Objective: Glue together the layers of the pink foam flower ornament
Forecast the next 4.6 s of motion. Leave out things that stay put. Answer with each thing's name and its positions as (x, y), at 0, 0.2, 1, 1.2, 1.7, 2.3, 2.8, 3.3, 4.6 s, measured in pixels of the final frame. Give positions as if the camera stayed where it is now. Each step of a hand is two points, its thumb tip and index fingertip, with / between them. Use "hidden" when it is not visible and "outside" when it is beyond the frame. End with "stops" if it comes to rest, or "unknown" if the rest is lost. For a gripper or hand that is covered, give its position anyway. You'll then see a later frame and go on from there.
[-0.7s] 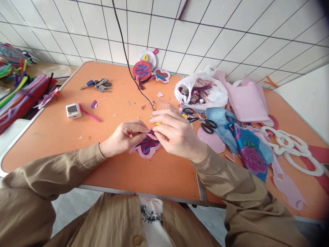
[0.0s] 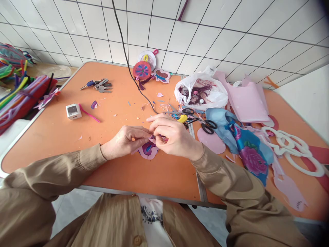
pink foam flower ornament: (148, 147) (148, 147) (152, 140) (151, 139) (152, 145) (151, 145) (152, 148) (151, 146) (144, 130)
left hand: (151, 140)/(156, 142) (151, 140)/(157, 142) (147, 131)/(151, 132) (148, 131)/(149, 135) (154, 135)/(148, 141) (150, 129)/(143, 139) (154, 133)/(142, 144) (153, 131)/(144, 141) (138, 122)/(140, 129)
right hand: (158, 132)/(157, 142) (158, 133)/(159, 141) (160, 127)/(156, 126) (150, 141)/(149, 131) (150, 133)/(153, 138) (149, 131)/(155, 135) (149, 133)/(155, 137) (147, 133)/(160, 137) (150, 128)/(158, 132)

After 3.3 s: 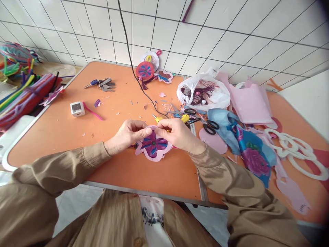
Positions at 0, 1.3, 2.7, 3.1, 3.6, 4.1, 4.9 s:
pink foam flower ornament: (153, 143) (146, 128) (140, 128) (140, 130) (139, 134) (133, 144) (133, 147)
left hand: (156, 128)/(146, 138) (141, 119)/(142, 127) (137, 118)/(138, 124) (139, 119)/(139, 126) (142, 124)/(140, 131) (136, 130)/(133, 135) (134, 136)/(134, 138)
right hand: (150, 131)/(162, 135) (152, 125)/(160, 130) (149, 136)/(150, 134) (152, 131)/(152, 130) (150, 133)/(151, 135) (161, 128)/(162, 130) (208, 123)/(206, 121)

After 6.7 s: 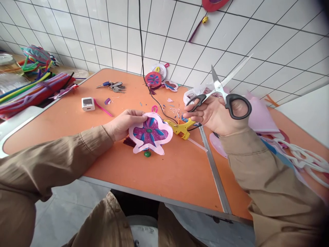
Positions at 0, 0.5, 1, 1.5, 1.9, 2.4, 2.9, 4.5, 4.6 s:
pink foam flower ornament: (150, 132) (146, 124) (148, 125) (151, 128) (152, 130) (151, 131) (154, 133) (155, 123) (156, 121)
black-handled scissors: (219, 89) (203, 107) (188, 108) (173, 136) (168, 146) hidden hidden (151, 128) (151, 128)
yellow hot glue gun: (179, 128) (179, 128) (179, 128) (179, 128) (179, 128) (179, 128) (179, 128) hidden (181, 116)
left hand: (152, 118)/(150, 123) (142, 111)/(145, 115) (147, 111)/(144, 117) (148, 112)/(147, 118) (150, 111)/(145, 118) (150, 110)/(145, 118) (157, 117)/(152, 127) (151, 113)/(152, 118) (152, 118)/(153, 118)
right hand: (218, 96)/(194, 102) (202, 115)/(191, 100) (184, 118)/(183, 109) (165, 132)/(165, 132) (160, 143)/(164, 141) unknown

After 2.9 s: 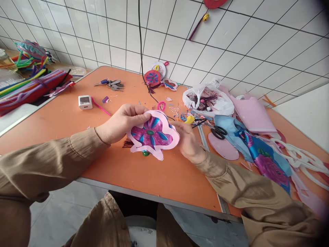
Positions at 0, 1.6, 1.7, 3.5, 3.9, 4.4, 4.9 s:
pink foam flower ornament: (153, 133) (154, 123) (155, 120) (157, 153) (158, 155) (161, 154) (159, 157)
yellow hot glue gun: (185, 123) hidden (180, 116) (179, 130) (182, 127) stops
left hand: (156, 116)/(151, 126) (150, 112)/(151, 117) (151, 117)/(152, 118) (162, 130)/(143, 141) (162, 131)/(152, 145) (163, 136)/(156, 145) (163, 139)/(153, 145)

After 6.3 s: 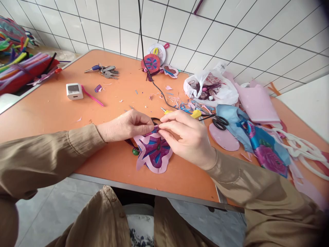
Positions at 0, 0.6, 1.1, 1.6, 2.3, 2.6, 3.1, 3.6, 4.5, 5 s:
pink foam flower ornament: (156, 149) (157, 153) (158, 156) (159, 152) (160, 155) (161, 155) (162, 149) (162, 153) (165, 155) (165, 152)
left hand: (158, 132)/(150, 138) (155, 137)/(145, 143) (156, 141)/(141, 146) (157, 137)/(150, 144) (156, 139)/(145, 147) (160, 140)/(151, 150) (158, 136)/(159, 142) (157, 140)/(146, 149) (163, 142)/(153, 149) (161, 139)/(157, 146)
right hand: (163, 127)/(159, 131) (160, 130)/(157, 137) (162, 132)/(158, 142) (164, 128)/(161, 135) (168, 132)/(165, 144) (172, 129)/(171, 139) (168, 126)/(167, 137) (164, 131)/(166, 143) (178, 124)/(184, 128) (169, 123)/(166, 126)

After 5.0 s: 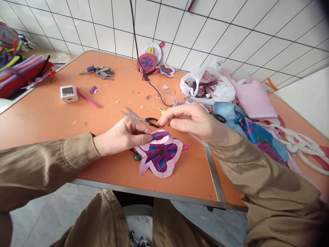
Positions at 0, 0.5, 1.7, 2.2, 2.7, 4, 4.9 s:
left hand: (156, 139)/(153, 146) (155, 138)/(150, 144) (157, 137)/(147, 143) (158, 138)/(143, 144) (158, 137)/(143, 143) (159, 139)/(142, 143) (157, 133)/(142, 140)
right hand: (165, 123)/(161, 126) (160, 136)/(165, 138) (151, 132)/(162, 136) (150, 133)/(160, 137) (153, 127)/(162, 136) (156, 133)/(155, 127) (154, 133)/(157, 135)

